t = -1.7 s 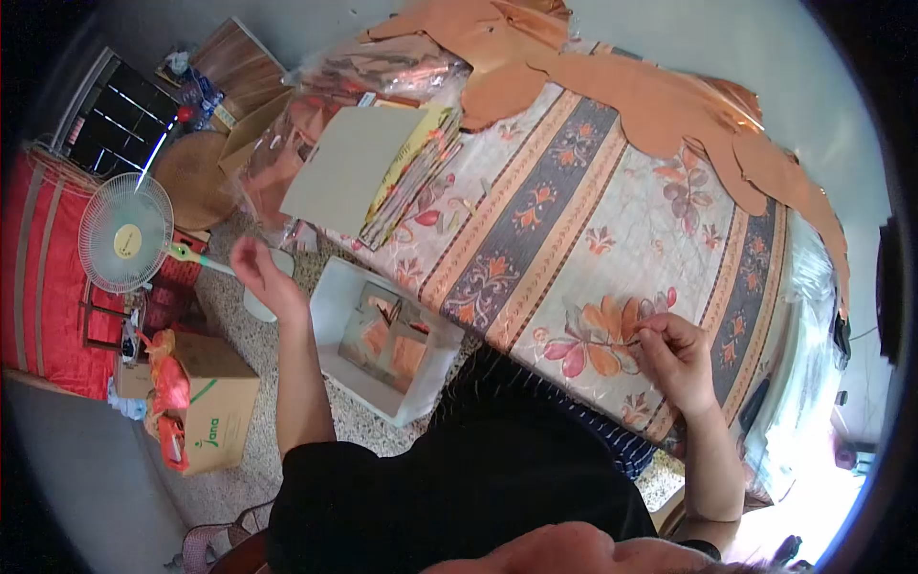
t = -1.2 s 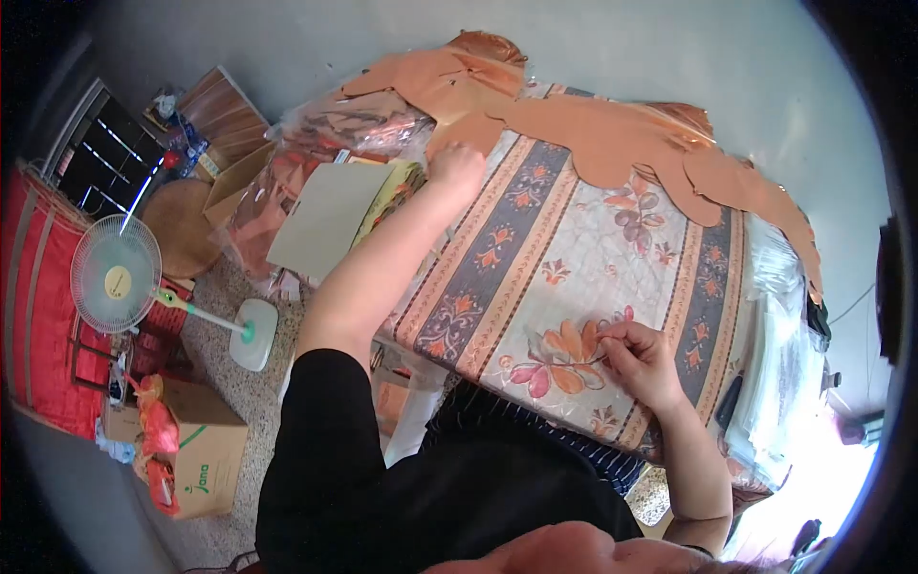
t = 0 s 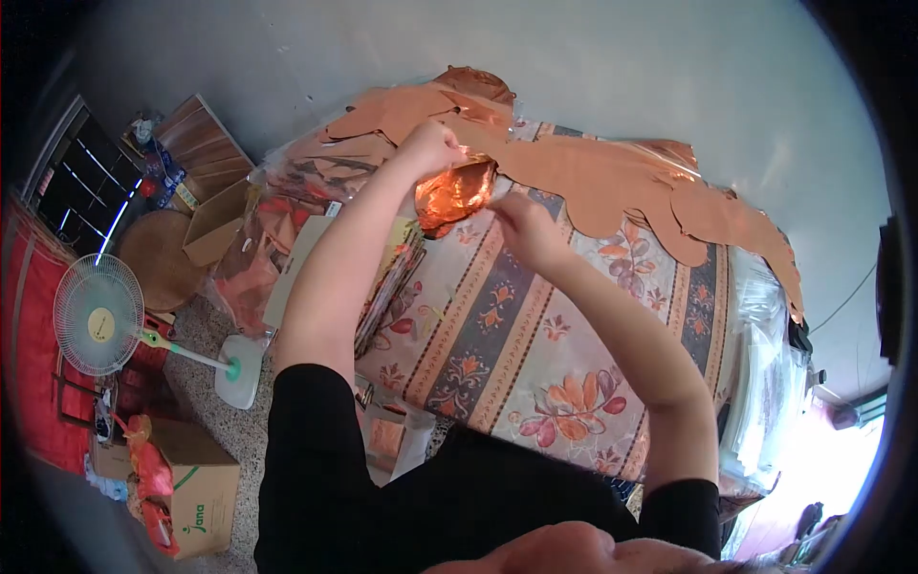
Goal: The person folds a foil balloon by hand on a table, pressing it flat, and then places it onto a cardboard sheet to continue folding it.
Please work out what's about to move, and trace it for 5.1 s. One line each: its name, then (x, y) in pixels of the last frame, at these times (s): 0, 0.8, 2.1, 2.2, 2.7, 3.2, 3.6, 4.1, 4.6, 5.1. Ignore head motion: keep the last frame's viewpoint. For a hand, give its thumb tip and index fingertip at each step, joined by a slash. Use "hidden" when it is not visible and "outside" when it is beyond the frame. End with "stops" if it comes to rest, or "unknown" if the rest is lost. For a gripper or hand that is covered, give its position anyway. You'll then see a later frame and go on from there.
rose-gold letter A foil balloon: (438, 118) outside (593, 354) (588, 353) (567, 337) (566, 338) (569, 338) (592, 340) (566, 365) (508, 384)
rose-gold letter foil balloon: (595, 175) (595, 175) (595, 175) (595, 175) (599, 171) (599, 168) (606, 168) (712, 132) (640, 269) (597, 366)
left hand: (464, 160)/(452, 158) (530, 40)/(512, 33) (551, 342)/(564, 294) (557, 328)/(566, 282) (558, 327)/(568, 286) (561, 327)/(567, 286) (558, 324)/(567, 283) (560, 329)/(570, 280) (559, 321)/(569, 279) (565, 333)/(576, 291)
right hand: (499, 217)/(490, 207) (504, 185)/(492, 183) (673, 275)/(681, 276) (641, 251)/(649, 245) (536, 191)/(536, 177) (526, 178)/(545, 182) (534, 159)/(547, 163) (708, 15)/(706, 17) (646, 370)/(632, 359) (599, 368)/(604, 326)

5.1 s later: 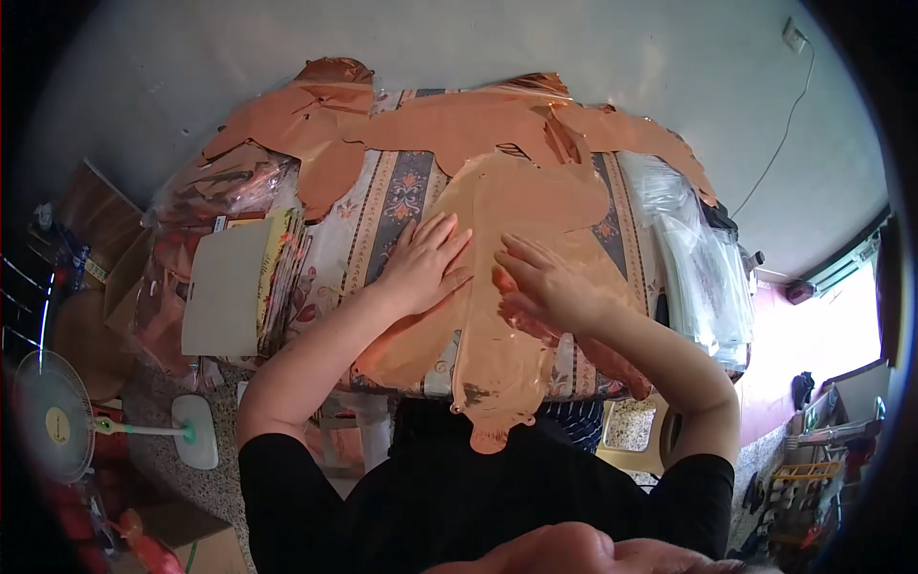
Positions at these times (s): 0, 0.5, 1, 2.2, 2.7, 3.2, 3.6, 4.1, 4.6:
rose-gold letter A foil balloon: (423, 337) (415, 329) (413, 330) (425, 319) stops
rose-gold letter foil balloon: (509, 294) (502, 288) (500, 282) (513, 262) stops
left hand: (466, 272)/(465, 229) (454, 262)/(454, 220) (448, 256)/(449, 229) (476, 233)/(479, 209) stops
right hand: (510, 293)/(500, 251) (486, 285)/(478, 234) (488, 284)/(478, 232) (586, 150)/(587, 152) (598, 132)/(604, 135) (560, 143)/(564, 136) (563, 134)/(571, 137) (552, 142)/(555, 135) (557, 133)/(565, 135)

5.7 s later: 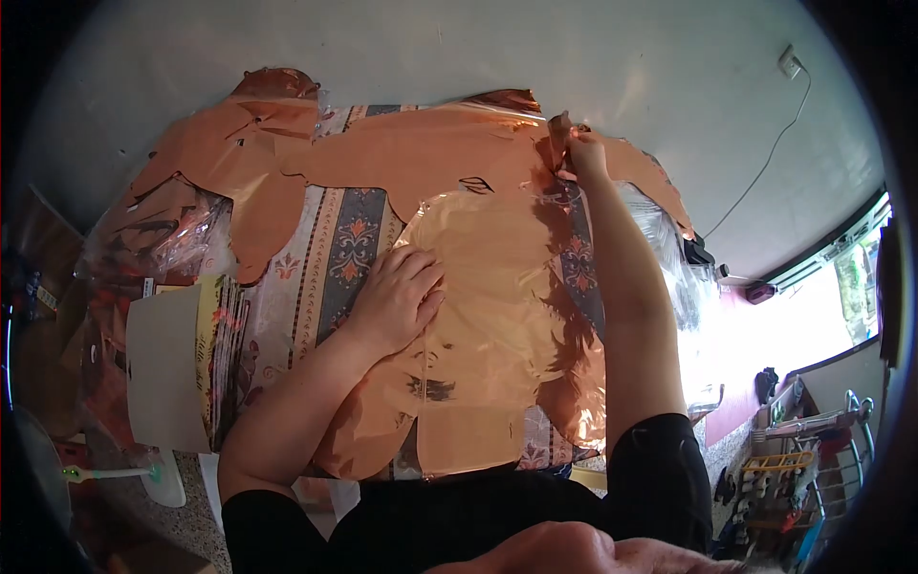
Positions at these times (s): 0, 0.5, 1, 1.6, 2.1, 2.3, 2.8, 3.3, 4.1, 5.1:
rose-gold letter foil balloon: (624, 162) (629, 168) (628, 169) (684, 128) (671, 113) (520, 279) (517, 355) (490, 343) (476, 345) (482, 336)
left hand: (440, 294)/(441, 266) (440, 296)/(443, 268) (441, 292)/(441, 267) (439, 295)/(444, 268) (436, 293)/(441, 268) (438, 292)/(440, 270) (437, 293)/(439, 269) (429, 280)/(433, 248) (409, 333)/(413, 294) (433, 266)/(438, 246)
right hand: (563, 138)/(553, 142) (541, 160)/(554, 159) (554, 158)/(558, 160) (736, 75)/(730, 68) (668, 52)/(659, 47) (577, 260)/(551, 255) (559, 516)/(521, 497) (443, 357)/(453, 288) (429, 346)/(442, 280) (437, 334)/(432, 294)

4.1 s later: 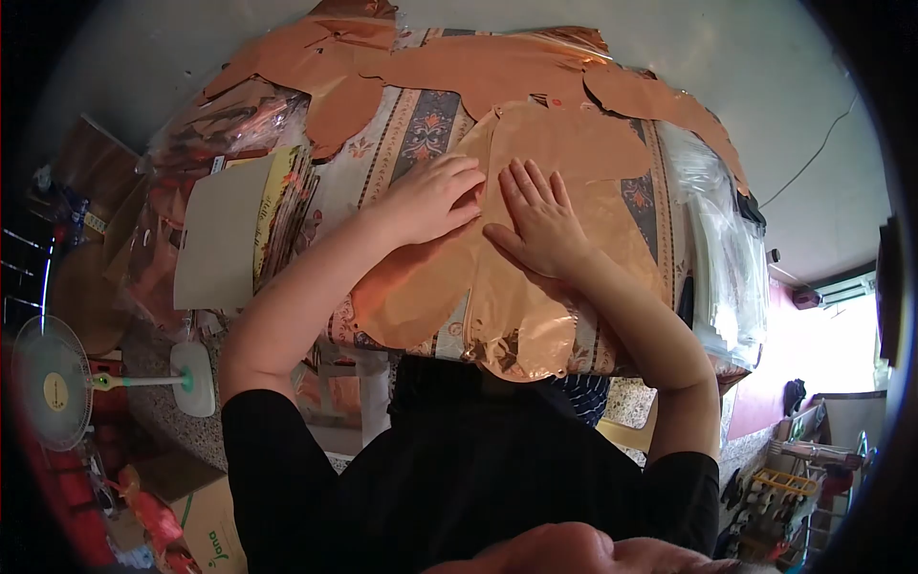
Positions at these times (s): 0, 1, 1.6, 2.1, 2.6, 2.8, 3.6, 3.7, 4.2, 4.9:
rose-gold letter A foil balloon: (423, 284) (429, 274) (429, 269) (434, 279) (426, 278) (425, 276) (430, 265) (425, 275) (422, 269) (432, 277)
left hand: (472, 213)/(479, 179) (500, 158)/(507, 142) (500, 163)/(504, 144) (498, 163)/(503, 144) (500, 163)/(505, 144) (498, 159)/(503, 142) (528, 219)/(539, 195) (482, 236)/(510, 202) (505, 204)/(510, 184) (559, 211)/(569, 187)
right hand: (489, 230)/(508, 171) (498, 221)/(497, 184) (601, 97)/(607, 99) (617, 415)/(595, 406) (523, 334)/(521, 268) (508, 336)/(509, 266) unknown

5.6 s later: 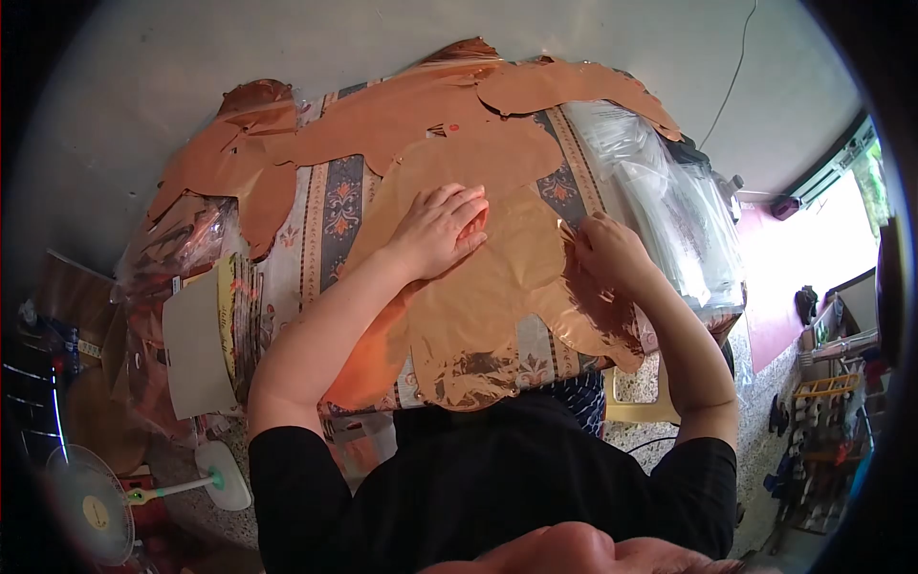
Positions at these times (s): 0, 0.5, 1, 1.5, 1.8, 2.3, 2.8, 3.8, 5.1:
rose-gold letter A foil balloon: (382, 337) (383, 341) (374, 340) (382, 337) (382, 342) (382, 348) (377, 347) (374, 314) (370, 316)
rose-gold letter foil balloon: hidden hidden hidden hidden (498, 312) (465, 307) (443, 308) hidden (409, 333)
rose-gold letter foil balloon: (480, 265) (475, 273) (454, 261) (447, 268) (440, 297) (441, 152) (438, 154) (448, 285) (449, 284)
left hand: (480, 238)/(482, 202) (482, 237)/(488, 196) (454, 227)/(466, 191) (463, 218)/(472, 184) (477, 233)/(485, 204) (450, 249)/(459, 228) (469, 224)/(475, 203) (478, 189)/(480, 160) (342, 373)/(309, 360)
right hand: (578, 242)/(586, 237) (540, 238)/(523, 207) (461, 207)/(458, 213) (430, 197)/(429, 151) (497, 175)/(508, 143) (507, 261)/(494, 207) (466, 276)/(484, 214) (463, 288)/(481, 222) (463, 291)/(477, 221)

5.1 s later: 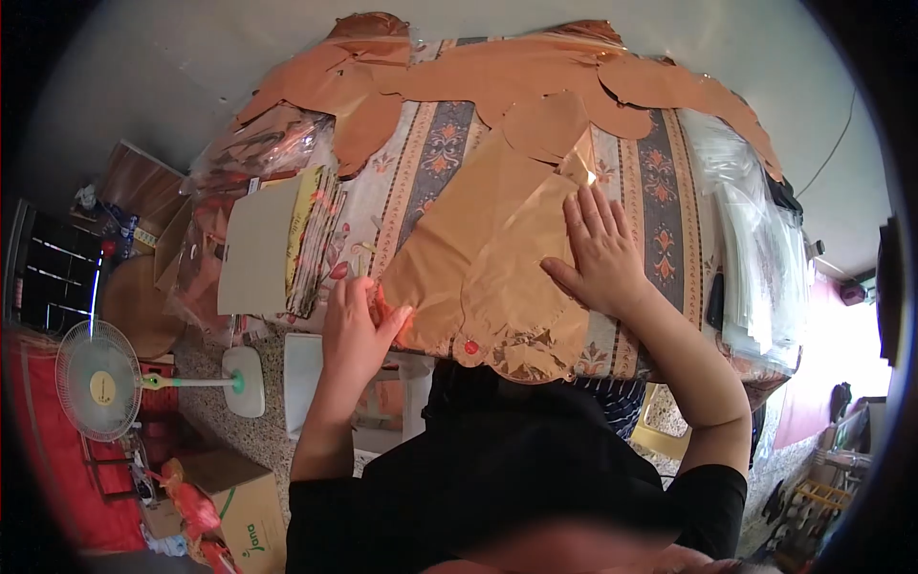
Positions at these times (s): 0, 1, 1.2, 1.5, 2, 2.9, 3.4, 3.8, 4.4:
rose-gold letter A foil balloon: (448, 258) (533, 231) (532, 233) (536, 244) (540, 242) (534, 253) (529, 255) (526, 282) (531, 293)
rose-gold letter foil balloon: (480, 287) (473, 339) (471, 349) (472, 345) (475, 348) (476, 348) (475, 359) (472, 403) (490, 423)
rose-gold letter foil balloon: (531, 251) (558, 120) (555, 123) (554, 123) (553, 122) (551, 123) (549, 126) (548, 153) (548, 173)
left hand: (402, 308)/(372, 286) (567, 342)/(571, 317) (529, 323)/(529, 295) (504, 279)/(508, 208) (522, 264)/(543, 198) (517, 292)/(526, 219) (454, 362)/(493, 307) (472, 333)/(506, 306) (502, 335)/(521, 327)
right hand: (546, 261)/(576, 196) (570, 252)/(576, 195) (571, 255)/(576, 194) (573, 264)/(577, 195) (580, 257)/(575, 195) (547, 272)/(544, 210) (548, 278)/(545, 215) (548, 324)/(545, 257) (549, 347)/(546, 279)

